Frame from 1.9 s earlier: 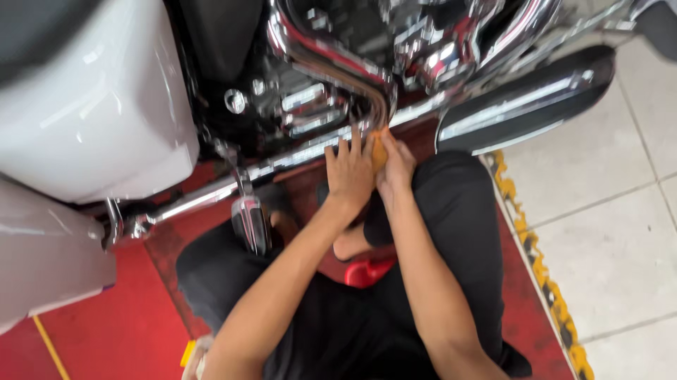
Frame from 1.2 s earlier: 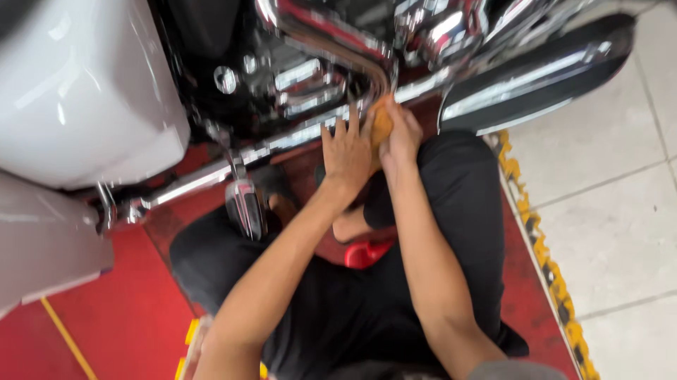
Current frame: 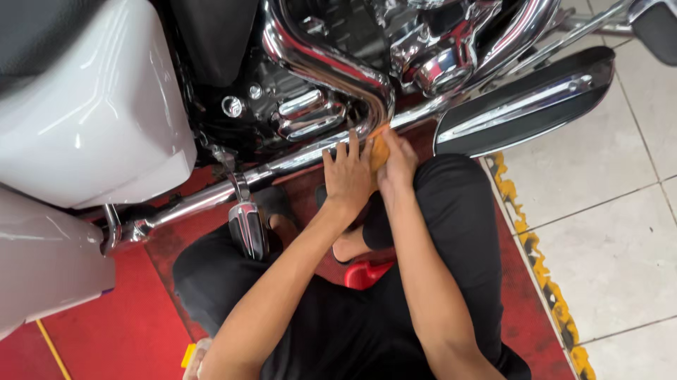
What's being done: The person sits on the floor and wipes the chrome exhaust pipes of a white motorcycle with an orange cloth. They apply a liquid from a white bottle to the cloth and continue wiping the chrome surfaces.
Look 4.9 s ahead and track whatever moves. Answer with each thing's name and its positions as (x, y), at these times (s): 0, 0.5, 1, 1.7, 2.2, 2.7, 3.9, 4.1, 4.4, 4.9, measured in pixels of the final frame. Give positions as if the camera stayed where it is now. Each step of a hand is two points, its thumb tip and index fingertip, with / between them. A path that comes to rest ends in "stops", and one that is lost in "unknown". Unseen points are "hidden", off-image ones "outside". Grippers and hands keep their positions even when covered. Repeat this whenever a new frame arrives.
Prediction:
orange cloth: (379, 151) (378, 154) (377, 152) (374, 184) (365, 241) (344, 254) (395, 144) (345, 207) (323, 247) (404, 203)
white bottle: hidden hidden hidden hidden outside outside (235, 322) (213, 328) (286, 305) (356, 243)
orange nozzle cap: hidden hidden hidden hidden outside outside (232, 313) (208, 322) (277, 311) (406, 243)
left hand: (363, 174)/(367, 141) (366, 173)/(367, 141) (367, 178)/(367, 143) (367, 187)/(360, 170) (360, 235)/(355, 222) (360, 276)/(349, 261) (265, 302)/(247, 305) (270, 293)/(246, 291) (326, 285)/(306, 268) (372, 236)/(366, 217)
right hand: (387, 130)/(386, 134) (389, 131)/(384, 125) (389, 132)/(386, 128) (379, 160)/(380, 168) (371, 210)/(373, 214) (361, 236)/(356, 233) (403, 120)/(406, 118) (344, 201)/(349, 178) (333, 273)/(326, 253) (424, 248)/(407, 231)

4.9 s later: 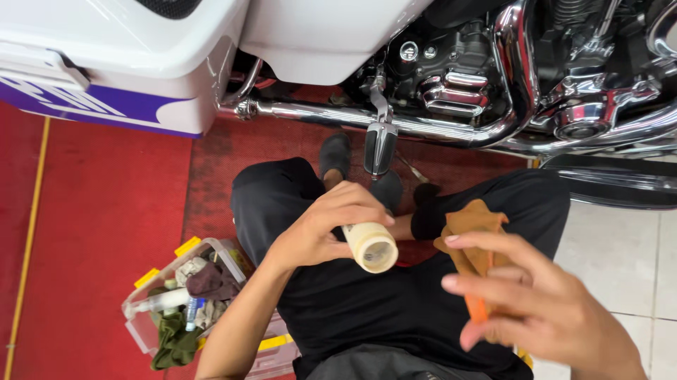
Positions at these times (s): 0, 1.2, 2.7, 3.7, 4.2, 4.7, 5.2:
orange cloth: (473, 230) (477, 236) (438, 204) (446, 280) (500, 233) (462, 238) (480, 282)
white bottle: (367, 242) (624, 178) (475, 120) (472, 203) (473, 227) (433, 270) (426, 266)
orange nozzle cap: (477, 306) (580, 291) (481, 132) (534, 276) (522, 245) (468, 274) (458, 261)
left hand: (375, 259)/(387, 220) (455, 202)/(474, 193) (401, 169)/(412, 136) (446, 187)/(461, 181) (445, 229)/(450, 194) (435, 294)/(435, 265) (431, 282)/(432, 253)
right hand: (467, 334)/(454, 283) (536, 321)/(459, 285) (447, 131)/(451, 140) (551, 273)/(480, 264) (462, 254)/(485, 213) (453, 287)/(447, 238) (464, 269)/(461, 251)

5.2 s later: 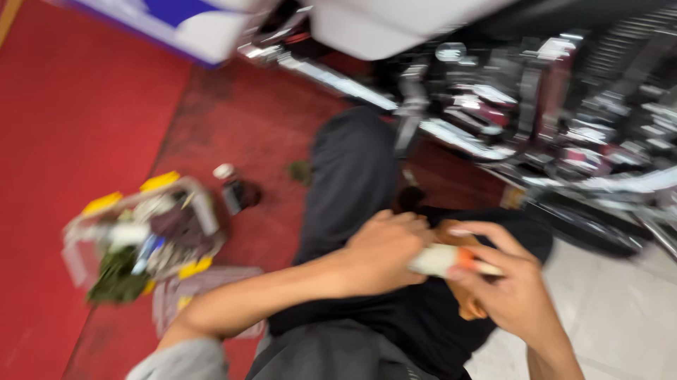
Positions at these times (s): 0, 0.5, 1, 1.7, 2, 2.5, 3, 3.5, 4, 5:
orange cloth: (465, 290) (450, 270) (421, 247) (429, 195) (434, 182) (499, 204) (521, 213) (504, 200) (505, 214) (532, 141)
white bottle: (431, 260) (425, 242) (248, 202) (192, 215) (180, 218) (167, 221) stops
orange nozzle cap: (468, 262) (493, 236) (290, 206) (216, 204) (181, 204) stops
left hand: (415, 279)/(425, 251) (401, 237)/(400, 229) (272, 207)/(242, 195) unknown
right hand: (452, 274)/(453, 256) (456, 256)/(466, 228) (467, 213)/(454, 212) (475, 128)/(477, 128) (477, 130)/(479, 131) (586, 192)/(538, 168) (618, 262)/(654, 217) (519, 244)/(575, 202) (527, 192)/(524, 182) (549, 130)/(545, 132)

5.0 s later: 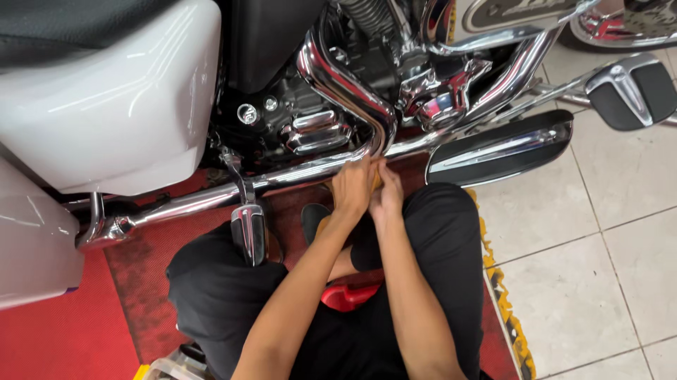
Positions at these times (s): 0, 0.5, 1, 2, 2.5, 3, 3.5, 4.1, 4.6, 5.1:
orange cloth: (374, 178) (380, 179) (368, 188) (365, 187) (364, 191) (364, 193) (361, 196) (364, 192) (365, 188) (366, 186)
left hand: (383, 153)/(373, 151) (381, 170)/(375, 166) (371, 171)/(364, 166) (364, 170)/(360, 165) (363, 168)/(360, 163) stops

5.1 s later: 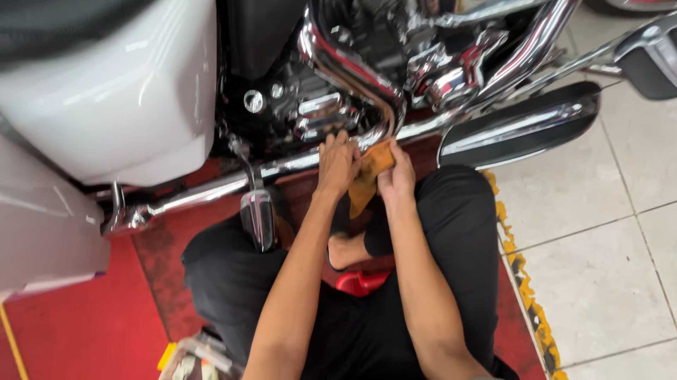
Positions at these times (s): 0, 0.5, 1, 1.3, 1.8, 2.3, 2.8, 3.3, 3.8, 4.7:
right hand: (391, 130)/(387, 130) (389, 129)/(384, 126) (387, 129)/(382, 126) (389, 127)/(384, 121) (389, 127)/(384, 124) (388, 125)/(384, 120) (388, 125)/(381, 120) (385, 123)/(380, 119) (390, 117)/(383, 113) (391, 119)/(388, 117)

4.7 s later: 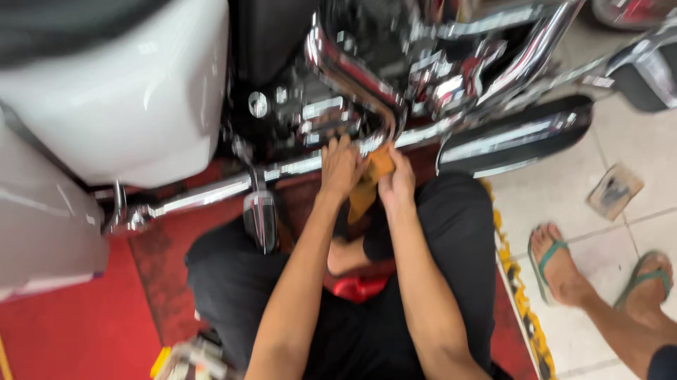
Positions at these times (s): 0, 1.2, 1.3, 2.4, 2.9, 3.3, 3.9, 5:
orange cloth: (371, 176) (373, 174) (376, 175) (372, 178) (366, 179) (370, 177) (378, 164) (374, 163)
left hand: (372, 157)/(365, 153) (373, 156)/(364, 154) (370, 152)/(367, 152) (370, 159)/(363, 158) (366, 158)/(356, 160) (388, 153)/(364, 121) (383, 130)/(363, 104) (381, 134)/(358, 109)
right hand: (396, 132)/(393, 129) (398, 124)/(398, 140) (400, 127)/(398, 141) (400, 124)/(399, 143) (394, 123)/(386, 134) (383, 137)/(382, 134) stops

